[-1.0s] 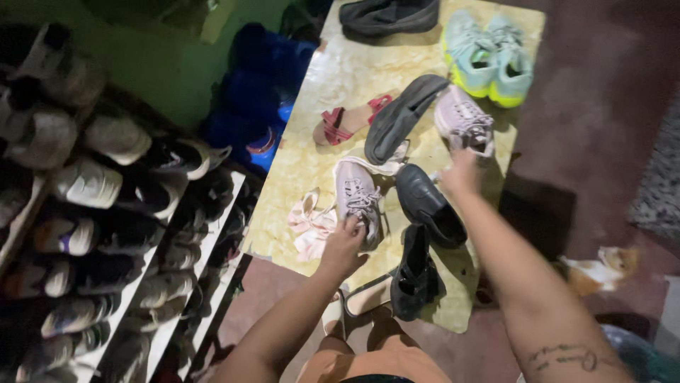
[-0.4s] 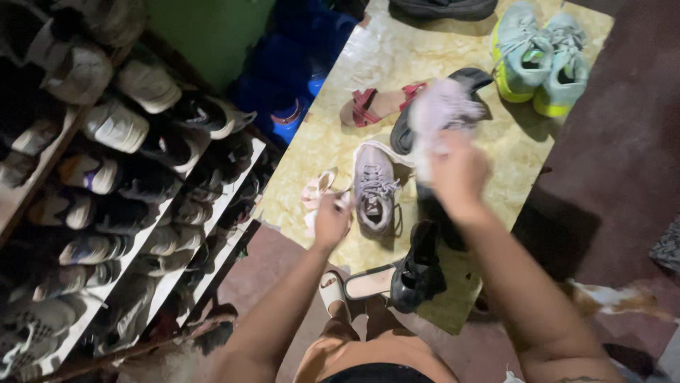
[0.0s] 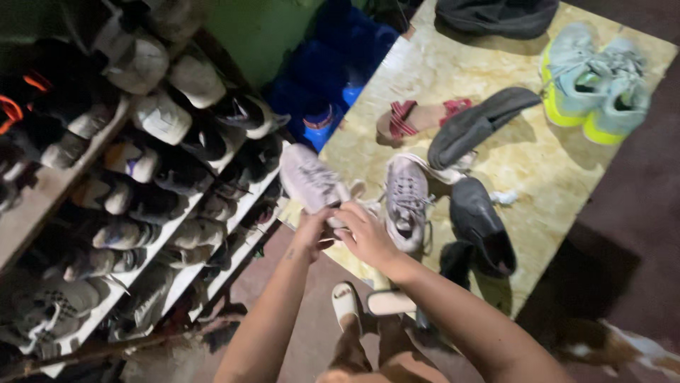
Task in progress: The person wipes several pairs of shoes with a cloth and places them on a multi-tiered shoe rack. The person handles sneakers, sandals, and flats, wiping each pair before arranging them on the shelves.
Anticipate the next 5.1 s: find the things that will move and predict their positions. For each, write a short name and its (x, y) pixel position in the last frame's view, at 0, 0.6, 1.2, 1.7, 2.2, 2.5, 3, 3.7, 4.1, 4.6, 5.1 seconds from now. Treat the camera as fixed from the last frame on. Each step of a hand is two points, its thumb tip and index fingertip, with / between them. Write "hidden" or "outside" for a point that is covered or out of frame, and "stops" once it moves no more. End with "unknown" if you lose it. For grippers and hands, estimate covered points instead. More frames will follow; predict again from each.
lilac lace-up sneaker: (313, 183) (329, 185) (357, 181) (355, 192) (328, 207) (288, 228) (232, 262) (188, 272) (149, 315) outside outside
lilac lace-up sneaker: (406, 200) (406, 200) (402, 191) (388, 213) (360, 237) (321, 255) (261, 304) (214, 306) (175, 325) outside outside
pale pink cloth: (356, 200) (379, 148) (368, 175) (392, 173) (394, 176) (321, 169) (280, 174) (332, 176) (358, 194) stops
left hand: (332, 209)/(322, 207) (328, 212)/(329, 197) (390, 219)/(374, 210) (396, 228)/(358, 210) (352, 236)/(343, 226) (315, 255)/(309, 242) (260, 292)/(258, 275) (224, 303)/(212, 290) (189, 328)/(187, 328) outside outside
right hand: (342, 227)/(341, 210) (390, 161)/(391, 145) (356, 195)/(349, 188) (401, 194)/(397, 182) (390, 190)/(393, 180) (314, 204)/(307, 193) (261, 217)/(252, 207) (302, 212)/(297, 197) (199, 317)/(211, 313) outside outside

